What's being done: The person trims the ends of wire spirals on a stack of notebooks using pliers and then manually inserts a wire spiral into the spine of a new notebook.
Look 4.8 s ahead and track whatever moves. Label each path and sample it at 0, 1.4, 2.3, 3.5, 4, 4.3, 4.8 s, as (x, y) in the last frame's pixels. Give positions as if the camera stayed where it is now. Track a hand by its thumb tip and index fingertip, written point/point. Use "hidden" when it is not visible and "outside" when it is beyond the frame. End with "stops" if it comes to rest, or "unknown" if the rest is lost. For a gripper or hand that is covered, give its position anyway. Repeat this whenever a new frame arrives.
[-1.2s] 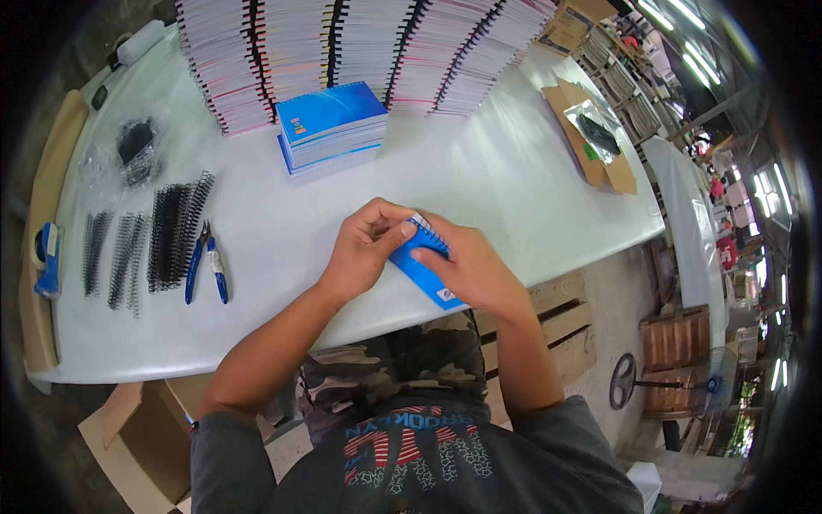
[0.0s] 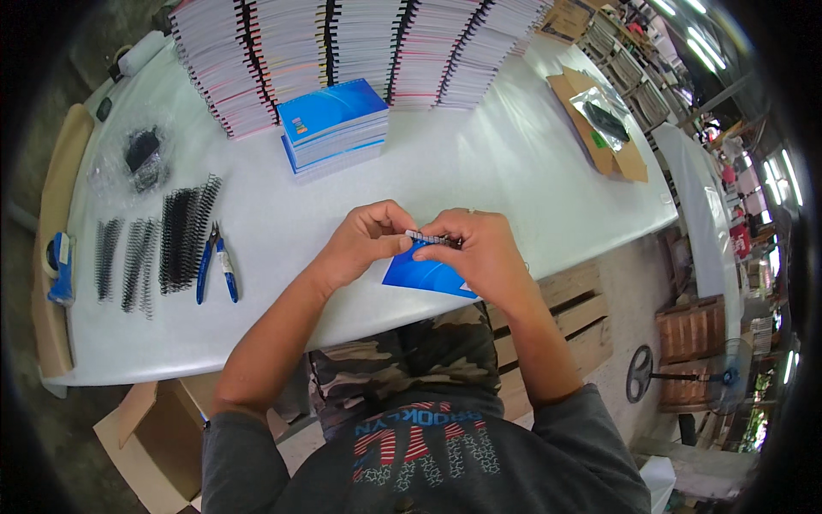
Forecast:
blue spiral-bound notebook: (430, 266) (464, 188) (453, 188) (462, 185) stops
blue hole-punched notebook: (331, 109) (331, 109) (336, 101) (370, 266) (367, 271) (375, 263) (378, 261)
black wire spiral: hidden hidden hidden hidden hidden (185, 199) (289, 260)
left hand: (410, 245)/(410, 234) (336, 147)/(334, 113) (324, 145)/(327, 116) (331, 283)/(315, 244) (207, 223)/(194, 218) (197, 216)/(190, 213) (295, 249)/(292, 274)
right hand: (425, 253)/(427, 236) (510, 205)/(503, 189) (484, 196)/(477, 187) (383, 269)/(373, 246) (380, 271)/(366, 253) (384, 263)/(370, 244) (385, 265)/(373, 244)

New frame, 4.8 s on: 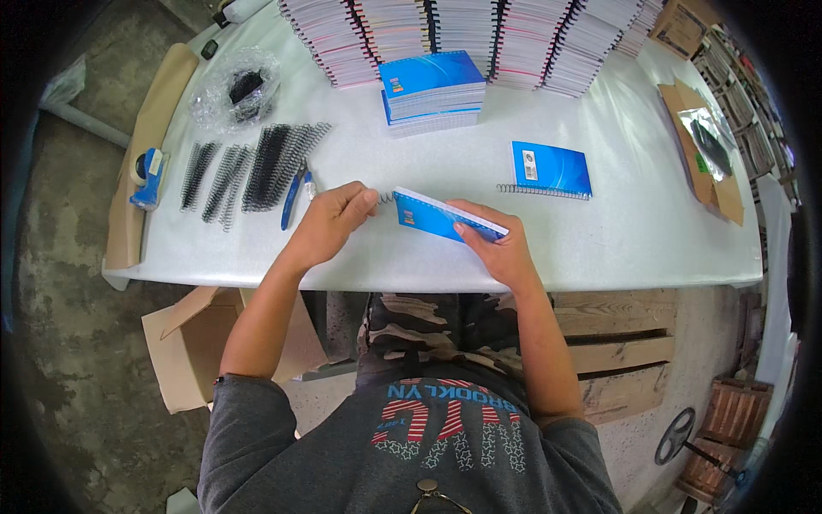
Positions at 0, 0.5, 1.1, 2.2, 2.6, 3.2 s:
blue hole-punched notebook: (446, 217) (446, 224) (448, 223) (444, 224) (430, 250) (426, 264)
black wire spiral: (366, 202) (357, 188) (357, 224) (354, 196) (362, 205) (399, 246)
left hand: (373, 193)/(367, 216) (382, 196)/(369, 199) (385, 188)/(376, 226) (386, 214)/(392, 190) (408, 291)/(393, 225) (392, 215)/(378, 161)
right hand: (457, 228)/(450, 205) (464, 235)/(449, 209) (467, 236)/(450, 210) (455, 235)/(445, 214) (443, 258)/(432, 235) (438, 276)/(430, 252)

